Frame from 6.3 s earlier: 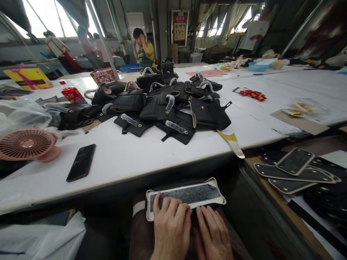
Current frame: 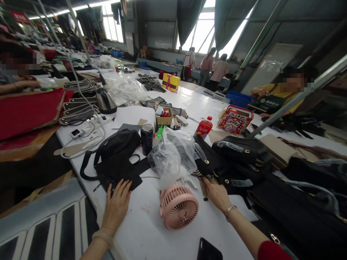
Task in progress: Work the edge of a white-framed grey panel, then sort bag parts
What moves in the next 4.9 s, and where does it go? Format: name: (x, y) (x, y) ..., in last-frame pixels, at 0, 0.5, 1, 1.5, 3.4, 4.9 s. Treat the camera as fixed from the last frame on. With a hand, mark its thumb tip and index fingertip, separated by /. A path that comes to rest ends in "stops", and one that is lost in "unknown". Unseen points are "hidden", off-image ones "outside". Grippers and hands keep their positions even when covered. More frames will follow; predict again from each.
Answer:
white label card: hidden hidden (211, 183) (220, 215) (220, 215) hidden
translucent plastic bag of parts: (173, 155) (173, 155) (173, 155) (173, 155) (237, 139) (263, 171)
right hand: (209, 186)/(203, 177) (210, 179)/(206, 176) (208, 177)/(210, 180) (216, 193)/(221, 197) (254, 109)/(255, 112) (205, 192)/(208, 191)

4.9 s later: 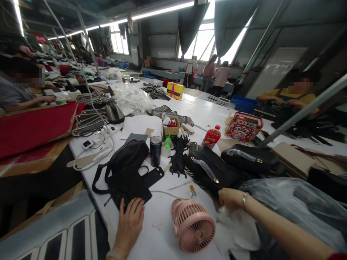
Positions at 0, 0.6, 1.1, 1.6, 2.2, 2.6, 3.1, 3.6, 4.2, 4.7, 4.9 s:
black handbag with wrapped handle: (211, 170) (215, 170) (227, 161) (222, 170) (222, 165) (219, 171) stops
left hand: (143, 209)/(145, 202) (142, 209)/(145, 201) (142, 210)/(145, 202) (143, 210)/(145, 202) (142, 210)/(144, 202) (143, 210)/(145, 202) (132, 202)/(134, 194) outside outside/(122, 259) outside/(121, 259) outside
right hand: (218, 209)/(223, 208) (192, 181)/(185, 170) (212, 167)/(198, 162) (207, 188)/(197, 180) (210, 175)/(202, 170) (225, 211)/(221, 207) (227, 212)/(225, 210) outside outside outside outside

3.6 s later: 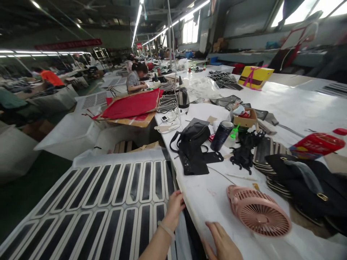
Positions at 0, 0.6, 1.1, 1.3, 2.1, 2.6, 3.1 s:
left hand: (185, 193)/(185, 193) (185, 198)/(188, 191) (185, 194)/(185, 192) (183, 191)/(184, 192) (182, 189)/(181, 186) (181, 186)/(180, 184) (180, 182)/(181, 181)
right hand: (206, 238)/(204, 224) (196, 215)/(194, 218) outside (227, 249)/(230, 249) (187, 196)/(193, 199) stops

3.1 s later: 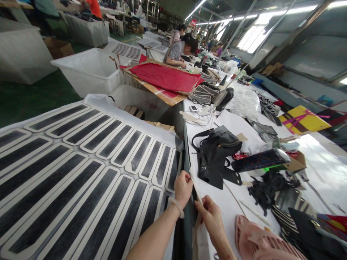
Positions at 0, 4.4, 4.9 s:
dark tumbler: (260, 160) (243, 150) (245, 150)
left hand: (189, 180)/(191, 180) (233, 162)/(229, 146) (228, 179)/(228, 174)

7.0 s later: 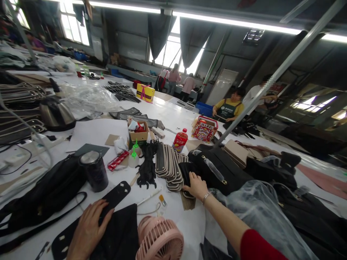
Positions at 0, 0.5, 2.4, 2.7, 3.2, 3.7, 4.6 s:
stack of white-edged black panels: (170, 166) (170, 166) hidden (178, 170) (168, 156) (170, 160) (176, 171)
bundle of black strips: (147, 165) (147, 165) (150, 154) (151, 161) stops
stack of black leather pieces: (187, 173) (205, 172) (192, 174) stops
left hand: (113, 214)/(109, 204) (112, 214)/(108, 205) (142, 171)/(146, 160) (167, 172)/(166, 164) unknown
right hand: (185, 186)/(189, 175) (207, 170)/(210, 172) unknown

